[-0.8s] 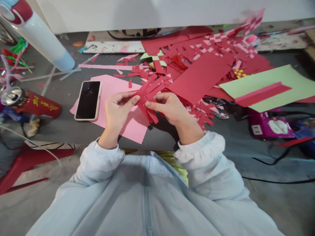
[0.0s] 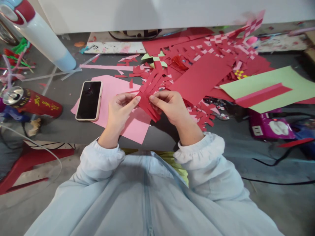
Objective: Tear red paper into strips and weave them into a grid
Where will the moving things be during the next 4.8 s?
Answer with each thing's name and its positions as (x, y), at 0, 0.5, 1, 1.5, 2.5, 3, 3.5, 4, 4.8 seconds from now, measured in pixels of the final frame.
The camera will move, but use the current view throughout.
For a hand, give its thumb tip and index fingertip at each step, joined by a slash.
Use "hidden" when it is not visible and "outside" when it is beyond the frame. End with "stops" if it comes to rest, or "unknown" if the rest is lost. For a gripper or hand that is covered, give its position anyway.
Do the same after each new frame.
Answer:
left hand: (144, 97)/(138, 99) (143, 96)/(137, 100) (145, 99)/(141, 103) (144, 99)/(141, 103) (143, 97)/(141, 101) (144, 99)/(142, 102) (143, 98)/(140, 99) (142, 98)/(139, 100) (150, 106)/(145, 107)
right hand: (147, 98)/(150, 105) (145, 101)/(151, 106) (148, 97)/(151, 102) (147, 102)/(150, 104) (148, 101)/(151, 104) (149, 103)/(152, 105) (146, 105)/(150, 107) (143, 106)/(148, 109) (152, 93)/(158, 100)

